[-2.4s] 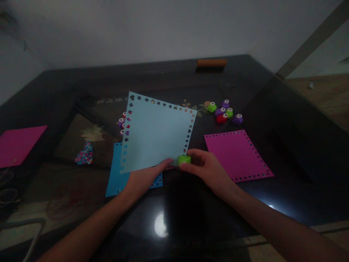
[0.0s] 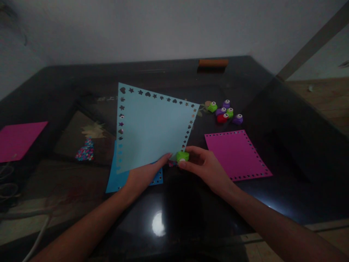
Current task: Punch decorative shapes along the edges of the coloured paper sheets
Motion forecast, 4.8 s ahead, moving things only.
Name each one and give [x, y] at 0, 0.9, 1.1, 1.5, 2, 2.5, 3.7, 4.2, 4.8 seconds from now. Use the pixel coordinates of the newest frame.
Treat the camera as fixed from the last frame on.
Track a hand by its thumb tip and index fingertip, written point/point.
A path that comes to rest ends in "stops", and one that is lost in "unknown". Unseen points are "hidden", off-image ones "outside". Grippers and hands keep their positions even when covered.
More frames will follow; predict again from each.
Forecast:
light blue paper sheet: hidden [142, 121] [142, 120] [142, 118] [142, 118] [144, 118] [163, 120] [169, 125] [173, 129]
green craft punch: [183, 157] [185, 151] [183, 149] [176, 153] [176, 154] [181, 152] [210, 132] [215, 115] [218, 119]
right hand: [177, 165]/[177, 153] [191, 142]/[181, 148] [189, 141]/[181, 147] [182, 148]/[174, 150] [181, 149]/[173, 150] [184, 150]/[179, 142] [206, 137]/[204, 127] [214, 116]/[215, 112] [218, 120]/[216, 114]

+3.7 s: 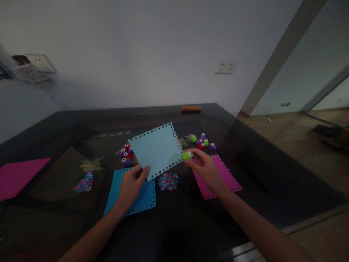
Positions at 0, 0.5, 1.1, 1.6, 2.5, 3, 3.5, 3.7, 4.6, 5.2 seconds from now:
light blue paper sheet: [156, 150] [161, 154] [164, 156] [167, 157] [182, 172] [185, 173] [197, 160] [209, 158] [217, 175] [216, 174]
green craft punch: [187, 156] [195, 144] [198, 148] stops
left hand: [151, 167]/[146, 178] [152, 169]/[150, 177] [155, 172]/[151, 181] [157, 173]/[152, 182] [170, 186]/[169, 189] [170, 185]/[169, 193] [175, 199]/[179, 201] [197, 211]/[198, 209] [198, 202]/[202, 184] [199, 203]/[203, 184]
right hand: [185, 159]/[185, 153] [195, 145]/[195, 142] [198, 148]/[197, 143] [203, 142]/[203, 138] [198, 164]/[198, 160] [198, 163]/[199, 161] [210, 153]/[211, 151] [220, 150]/[222, 148] [223, 162]/[223, 158] [223, 163]/[222, 158]

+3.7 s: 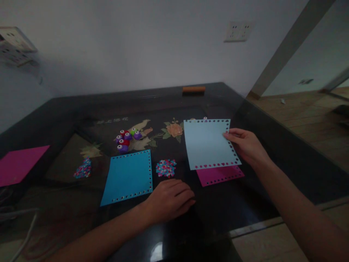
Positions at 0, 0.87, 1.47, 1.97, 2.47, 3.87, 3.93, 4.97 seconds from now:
light blue paper sheet: [210, 143] [218, 158] [217, 158] [217, 158] [215, 159] [215, 160] [215, 160] [210, 162]
left hand: [193, 198]/[194, 196] [196, 188]/[201, 170] [197, 188]/[202, 170] [197, 189]/[202, 173] [197, 189]/[202, 173] [197, 188]/[202, 173] [197, 188]/[202, 173] [113, 157]/[119, 154]
right hand: [223, 134]/[225, 133] [225, 148]/[226, 143] [225, 149]/[225, 144] [225, 149]/[225, 144] [227, 148]/[228, 141] [225, 147]/[225, 144] [225, 147]/[225, 144] [222, 140]/[221, 139]

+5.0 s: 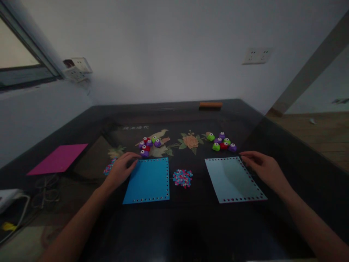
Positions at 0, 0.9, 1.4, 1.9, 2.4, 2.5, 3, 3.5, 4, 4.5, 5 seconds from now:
bright blue paper sheet: [149, 179] [149, 179] [149, 178] [149, 178] [146, 174] [146, 172] [174, 161] [194, 154] [195, 155] [197, 154] [198, 153]
left hand: [137, 161]/[141, 158] [144, 176]/[144, 159] [144, 176]/[142, 161] [138, 167]/[136, 158] [134, 161]/[130, 161] [133, 159]/[131, 160] [157, 154]/[156, 157] [182, 153]/[182, 156] [182, 155]/[182, 158] [177, 150]/[175, 160] [155, 139]/[154, 142]
right hand: [241, 157]/[239, 156] [162, 171]/[163, 158] [162, 171]/[161, 159] [162, 170]/[161, 160] [160, 164]/[160, 149] [158, 163]/[159, 151] [182, 162]/[184, 164] [202, 161]/[199, 157] [200, 163]/[198, 159] [202, 161]/[201, 159] [202, 161]/[202, 160]

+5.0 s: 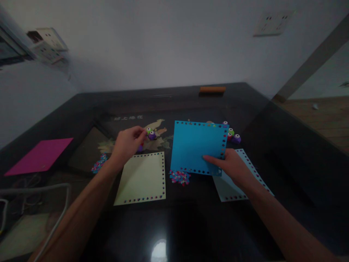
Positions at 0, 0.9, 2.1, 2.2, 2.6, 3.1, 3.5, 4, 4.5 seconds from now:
bright blue paper sheet: [198, 148] [199, 147] [199, 146] [199, 146] [199, 147] [199, 147] [199, 146] [200, 145] [210, 135]
purple craft punch: [135, 137] [135, 137] [135, 137] [135, 137] [135, 137] [135, 137] [134, 135] [146, 131] [173, 155]
left hand: [147, 132]/[147, 135] [143, 147]/[132, 149] [141, 142]/[138, 139] [141, 142]/[138, 139] [131, 136]/[130, 136] [131, 136]/[131, 134] [134, 138]/[133, 135] [150, 135]/[147, 131] [178, 160]/[177, 149]
right hand: [203, 156]/[202, 154] [203, 156]/[203, 154] [204, 155]/[203, 153] [204, 155]/[203, 153] [204, 155]/[203, 155] [204, 155]/[203, 154] [204, 155]/[202, 153] [206, 154]/[204, 150] [212, 147]/[211, 142]

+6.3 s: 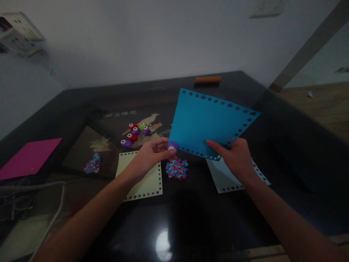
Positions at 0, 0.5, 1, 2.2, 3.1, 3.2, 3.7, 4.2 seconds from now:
right hand: [207, 141]/[210, 146] [205, 143]/[207, 145] [205, 143]/[206, 144] stops

